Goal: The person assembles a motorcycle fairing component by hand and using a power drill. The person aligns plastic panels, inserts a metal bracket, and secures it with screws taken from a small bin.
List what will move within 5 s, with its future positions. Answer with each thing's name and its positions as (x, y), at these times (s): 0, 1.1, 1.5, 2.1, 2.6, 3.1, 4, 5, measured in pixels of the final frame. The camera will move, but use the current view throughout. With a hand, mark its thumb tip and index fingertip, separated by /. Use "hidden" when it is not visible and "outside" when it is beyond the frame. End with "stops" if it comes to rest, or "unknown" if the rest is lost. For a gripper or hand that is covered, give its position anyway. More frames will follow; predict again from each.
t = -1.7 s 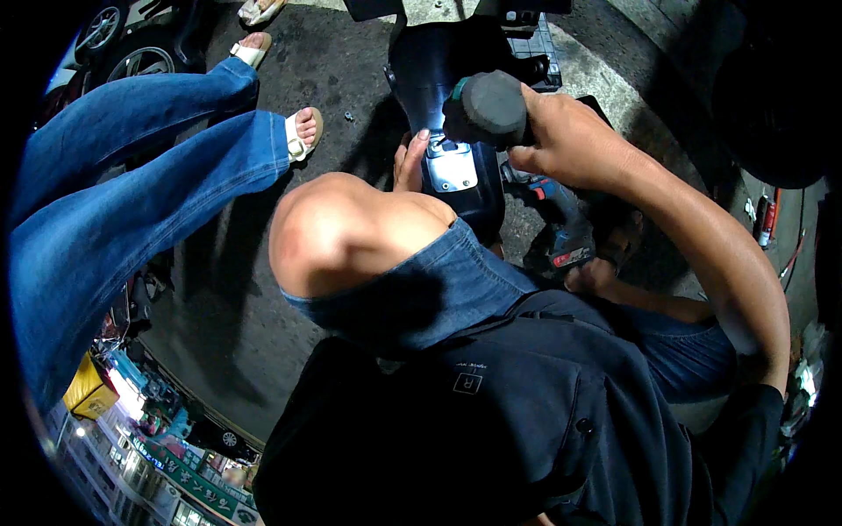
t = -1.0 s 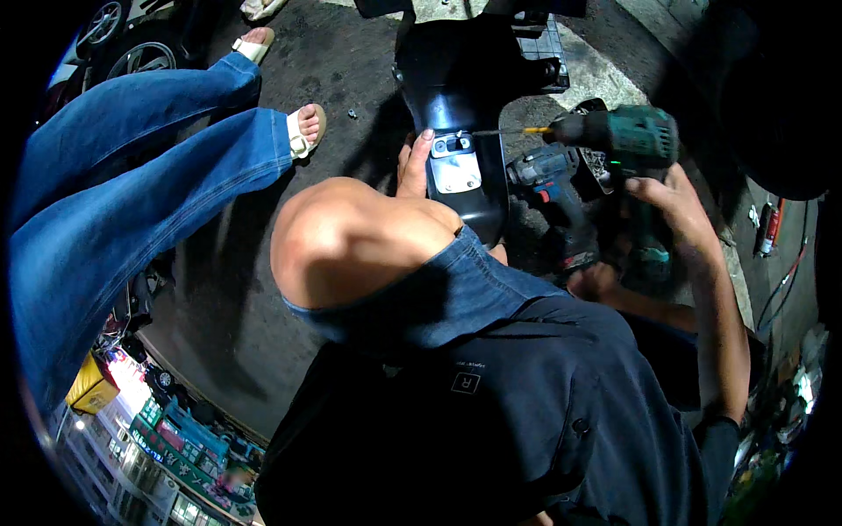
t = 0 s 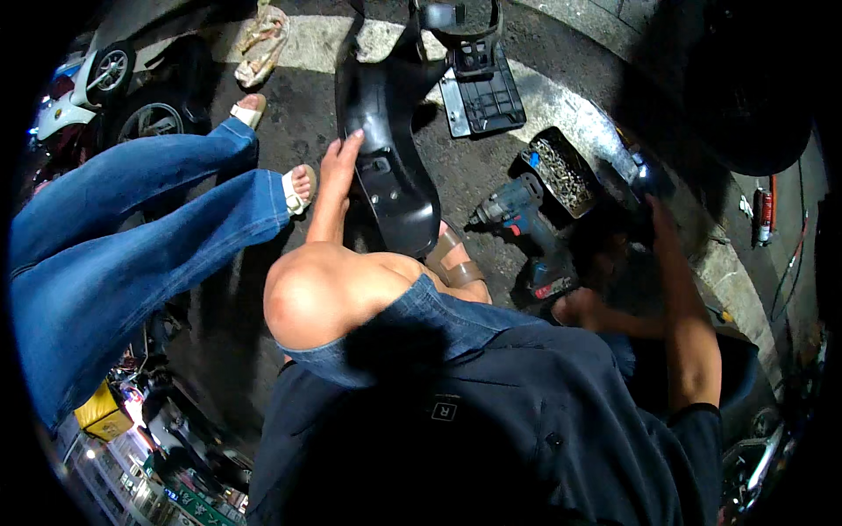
black plastic motorcycle fender: (378, 135) (304, 99) (311, 126) (333, 154) (346, 149) (351, 153) (350, 137) (408, 67)
left hand: (352, 136)/(345, 142) (311, 156)/(260, 138) (301, 156)/(274, 161) (313, 166)/(295, 175) (330, 155)/(300, 156) (333, 152)/(299, 156) (319, 149)/(323, 148) (359, 81)/(364, 70)
right hand: (645, 195)/(640, 195) (626, 192)/(640, 188) (629, 195)/(640, 192) (578, 176)/(587, 160) (568, 176)/(569, 159) (559, 198)/(558, 182) (547, 163)/(555, 153) (396, 123)/(388, 107)

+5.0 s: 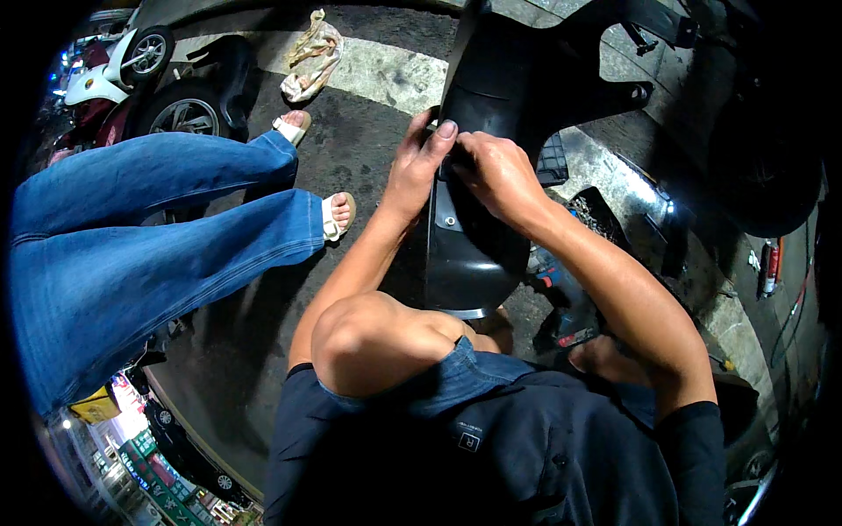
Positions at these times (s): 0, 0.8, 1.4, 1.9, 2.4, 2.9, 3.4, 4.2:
black plastic motorcycle fender: (493, 118) (500, 124) (500, 124) (507, 127) (500, 118) (459, 98) (384, 119) (517, 140)
left hand: (450, 124)/(445, 111) (461, 124)/(454, 112) (466, 122)/(455, 109) (465, 121)/(455, 109) (448, 121)/(445, 108) (395, 129)/(409, 100) (404, 257)/(462, 192) (555, 230)/(578, 208)
right hand: (469, 169)/(464, 152) (474, 161)/(473, 155) (469, 161)/(471, 156) (470, 159)/(475, 157) (464, 162)/(476, 155) (512, 176)/(504, 161) (574, 172)/(561, 143) (639, 209)/(640, 179)

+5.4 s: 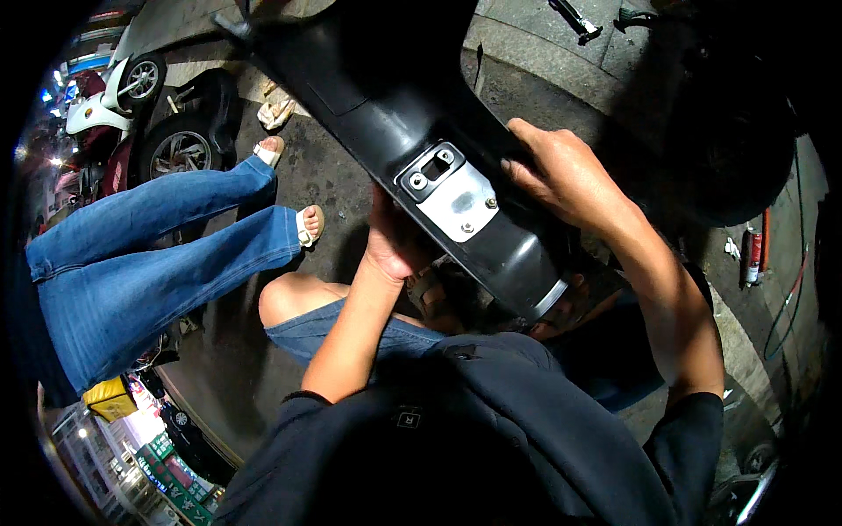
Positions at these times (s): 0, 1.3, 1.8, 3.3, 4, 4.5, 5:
black plastic motorcycle fender: (405, 131) (429, 136) (427, 136) (437, 154) (289, 192) (239, 293) (232, 235)
Y-shaped metal bracket: (452, 115) (452, 115) (452, 115) (452, 115) (452, 115) (450, 123) (286, 49)
left hand: (373, 173)/(439, 157) (393, 185)/(454, 166) (393, 186)/(455, 168) (385, 170)/(440, 157) (266, 224)/(300, 206) (217, 319)/(256, 292) (198, 267)/(232, 239)
right hand: (509, 165)/(515, 143) (449, 199)/(452, 187) (450, 202)/(450, 183) (515, 178)/(523, 165) (535, 153)/(533, 153) (475, 88)/(481, 96) (411, 1)/(408, 3)

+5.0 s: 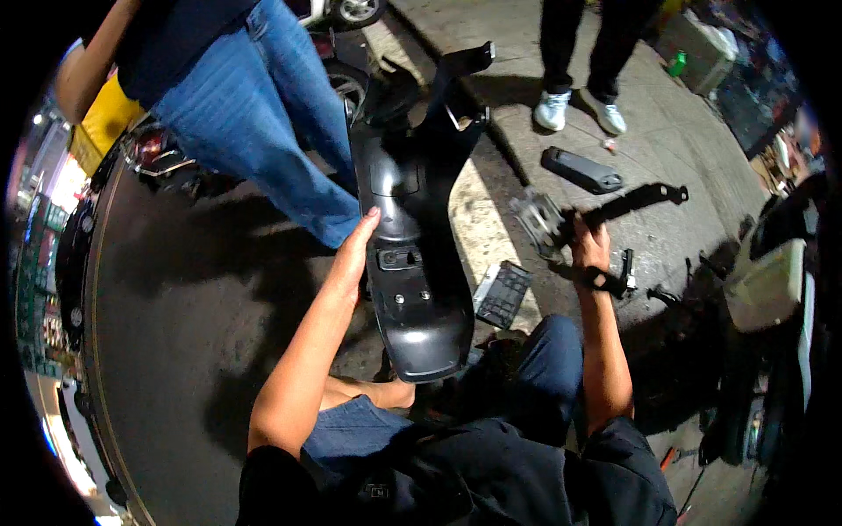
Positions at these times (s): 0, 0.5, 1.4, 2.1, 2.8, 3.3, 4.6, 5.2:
black plastic motorcycle fender: (405, 221) (472, 237) (493, 254) (461, 255) (446, 254) (436, 252) (482, 245) (497, 270)
Y-shaped metal bracket: (563, 226) (509, 244) (491, 267) (449, 235) (437, 237) (424, 239) (483, 298) (488, 297)
left hand: (373, 209)/(393, 219) (448, 199)/(471, 217) (468, 248)/(477, 242) (427, 250)/(440, 253) (409, 229)/(425, 227) (401, 253)/(408, 245) (425, 254)/(378, 165) (379, 255)/(369, 206)
right hand: (579, 219)/(575, 215) (540, 206)/(541, 198) (464, 179)/(474, 151) (511, 216)/(523, 210) (509, 229)/(509, 213) (503, 225)/(512, 219) (540, 148)/(540, 137) (523, 112)/(523, 106)

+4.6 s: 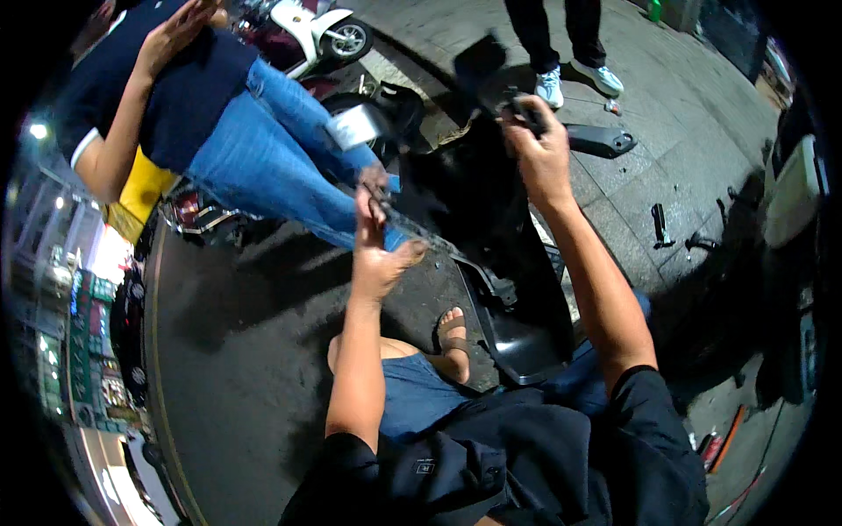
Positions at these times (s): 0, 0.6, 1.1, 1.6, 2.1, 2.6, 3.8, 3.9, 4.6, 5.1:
black plastic motorcycle fender: (480, 224) (490, 240) (481, 217) (484, 220) (475, 197) (454, 210) (466, 268) (464, 274) (456, 279) (460, 269)
Y-shaped metal bracket: (489, 270) (489, 266) (484, 270) (486, 227) (476, 218) (449, 220) (459, 250) (458, 248) (445, 249) (446, 241)
left hand: (429, 241)/(377, 178) (385, 247)/(373, 212) (424, 230)/(398, 193) (399, 189)/(371, 161) (463, 202)/(464, 199) (432, 222)/(441, 215) (439, 239)/(454, 245) (442, 244)/(456, 250) (436, 256)/(444, 259) (439, 244)/(446, 246)
right hand: (507, 124)/(505, 115) (472, 99)/(474, 94) (506, 92)/(503, 86) (499, 67)/(499, 70) (464, 41)/(462, 29) (465, 214)/(474, 190) (496, 267)/(496, 259) (477, 273)/(477, 260) (458, 282)/(454, 243) (464, 273)/(457, 240)

